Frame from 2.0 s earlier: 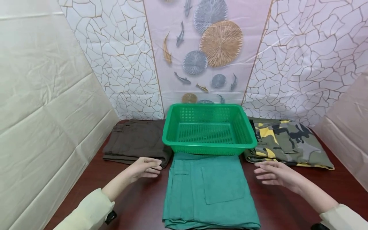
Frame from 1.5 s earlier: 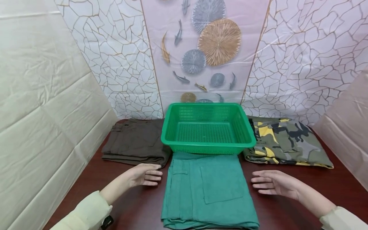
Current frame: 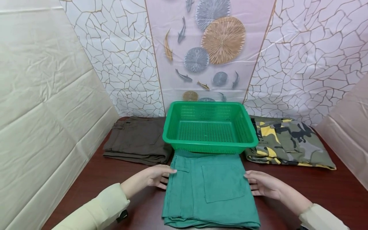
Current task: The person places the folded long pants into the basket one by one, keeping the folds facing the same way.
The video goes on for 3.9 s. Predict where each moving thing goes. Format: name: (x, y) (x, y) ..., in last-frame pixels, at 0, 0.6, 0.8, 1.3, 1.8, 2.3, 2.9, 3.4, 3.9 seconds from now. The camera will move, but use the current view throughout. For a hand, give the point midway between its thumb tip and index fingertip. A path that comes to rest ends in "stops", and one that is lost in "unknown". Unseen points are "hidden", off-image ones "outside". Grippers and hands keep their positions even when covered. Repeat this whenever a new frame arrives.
folded green pants: (210, 189) (210, 189) (210, 189) (210, 186) (211, 182) (214, 175) (215, 157) (214, 137) (213, 125)
left hand: (180, 170) (188, 173) (187, 174) (184, 171) (184, 169) (182, 160) (180, 140) (183, 124) (184, 111)
right hand: (243, 174) (239, 176) (237, 177) (239, 174) (243, 171) (247, 162) (250, 141) (246, 125) (243, 113)

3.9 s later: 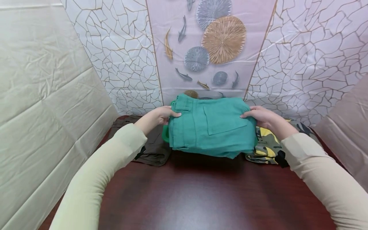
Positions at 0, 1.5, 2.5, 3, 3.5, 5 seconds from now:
folded green pants: (212, 125) (209, 123) (207, 127) stops
right hand: (243, 113) (238, 115) (226, 125) (221, 139) (219, 138) (239, 122)

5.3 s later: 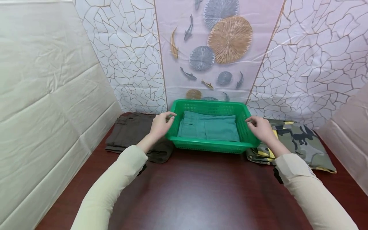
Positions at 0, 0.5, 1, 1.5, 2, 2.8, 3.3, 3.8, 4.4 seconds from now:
folded dark brown pants: (138, 135) (138, 135) (138, 135) (138, 135) (141, 136) (141, 139) (139, 146) (139, 149) (138, 150)
left hand: (180, 115) (171, 120) (167, 123) (163, 126) (167, 133) (167, 138) (165, 148) (156, 146) (142, 144)
right hand: (249, 122) (255, 126) (256, 128) stops

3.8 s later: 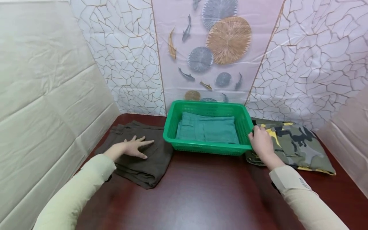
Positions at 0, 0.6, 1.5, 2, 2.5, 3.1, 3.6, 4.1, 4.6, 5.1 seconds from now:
folded dark brown pants: (137, 151) (136, 152) (134, 168) (137, 176) (153, 182) (172, 185) (188, 186) (201, 189) (214, 190) (215, 190)
left hand: (154, 148) (139, 145) (135, 161) (136, 169) (151, 176) (172, 178) (187, 179) (200, 180) (214, 184) (209, 175)

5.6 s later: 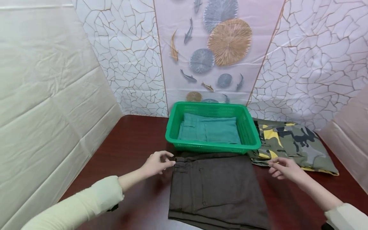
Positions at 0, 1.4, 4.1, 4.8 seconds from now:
folded dark brown pants: (217, 190) (217, 190) (217, 179) (218, 160)
left hand: (179, 159) (178, 170) (179, 159) (180, 142)
right hand: (271, 162) (265, 183) unknown

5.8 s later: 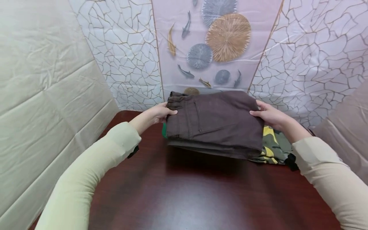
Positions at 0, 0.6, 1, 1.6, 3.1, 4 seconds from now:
folded dark brown pants: (214, 122) (212, 119) (210, 120) (208, 123) stops
left hand: (180, 107) (182, 105) (183, 109) (182, 111) (199, 134) (193, 127)
right hand: (250, 105) (244, 107) (242, 111) (236, 116) (230, 139) (237, 128)

